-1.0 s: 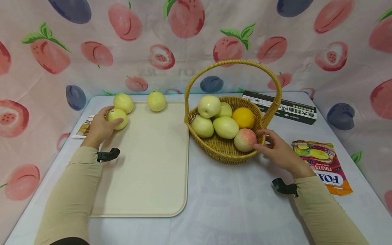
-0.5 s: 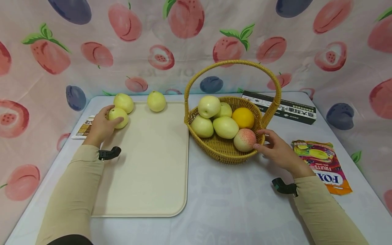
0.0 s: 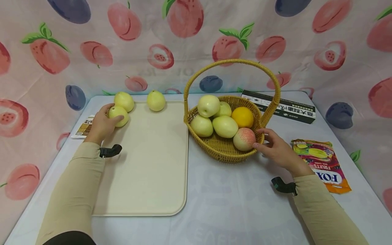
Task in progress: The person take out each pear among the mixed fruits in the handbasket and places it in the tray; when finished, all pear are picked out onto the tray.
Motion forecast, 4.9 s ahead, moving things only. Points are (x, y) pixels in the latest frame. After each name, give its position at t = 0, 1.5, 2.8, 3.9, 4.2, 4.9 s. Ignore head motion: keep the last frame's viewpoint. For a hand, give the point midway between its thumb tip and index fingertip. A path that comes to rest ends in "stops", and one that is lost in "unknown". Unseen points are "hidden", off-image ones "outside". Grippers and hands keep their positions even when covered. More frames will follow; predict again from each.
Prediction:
left hand: (120, 109) (154, 120) (211, 122) (220, 100) (220, 99) (217, 99)

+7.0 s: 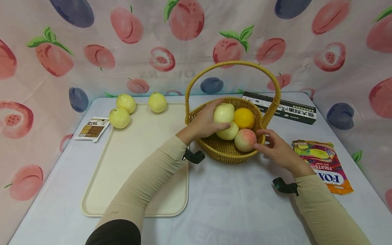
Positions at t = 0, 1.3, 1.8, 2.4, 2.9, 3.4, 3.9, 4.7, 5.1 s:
pale yellow pear: (224, 114) (218, 121) (215, 125) (201, 131) (178, 129) (159, 125) (154, 123) stops
left hand: (227, 111) (223, 118) (222, 124) (206, 130) (181, 128) (162, 122) (157, 118) stops

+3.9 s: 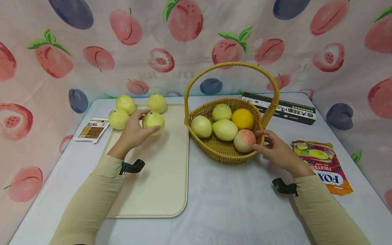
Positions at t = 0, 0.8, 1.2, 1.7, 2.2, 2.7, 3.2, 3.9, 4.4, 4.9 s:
left hand: (156, 119) (157, 117) (157, 116) (157, 114) (157, 112) (155, 109) (175, 117) (216, 124) (229, 125) (231, 124)

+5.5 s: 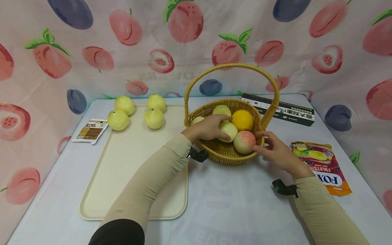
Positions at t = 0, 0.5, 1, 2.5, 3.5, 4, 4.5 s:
oval pale yellow pear: (227, 131) (227, 132) (227, 132) (214, 125) (197, 131) stops
left hand: (232, 128) (231, 129) (230, 131) (218, 123) (203, 128) stops

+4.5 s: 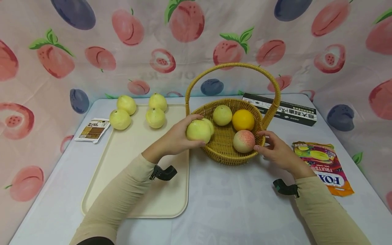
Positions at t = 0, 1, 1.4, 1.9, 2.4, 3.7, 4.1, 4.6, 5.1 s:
oval pale yellow pear: (198, 133) (160, 135) (134, 136) (119, 140) (115, 140) (114, 135) stops
left hand: (205, 129) (162, 132) (137, 132) (121, 135) (117, 135) (112, 131) (112, 130) (125, 124) (174, 132)

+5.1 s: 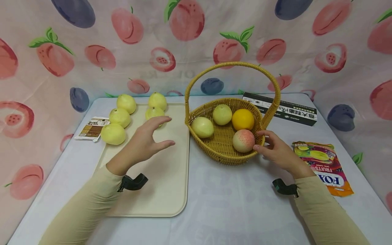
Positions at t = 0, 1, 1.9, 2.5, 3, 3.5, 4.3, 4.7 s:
pale yellow pear: (203, 127) (203, 127) (212, 127) (215, 131) (215, 132) (216, 131) (217, 129) (215, 128)
left hand: (173, 131) (216, 124) (219, 127) (220, 130) (220, 131) (220, 130) (220, 126) (219, 125)

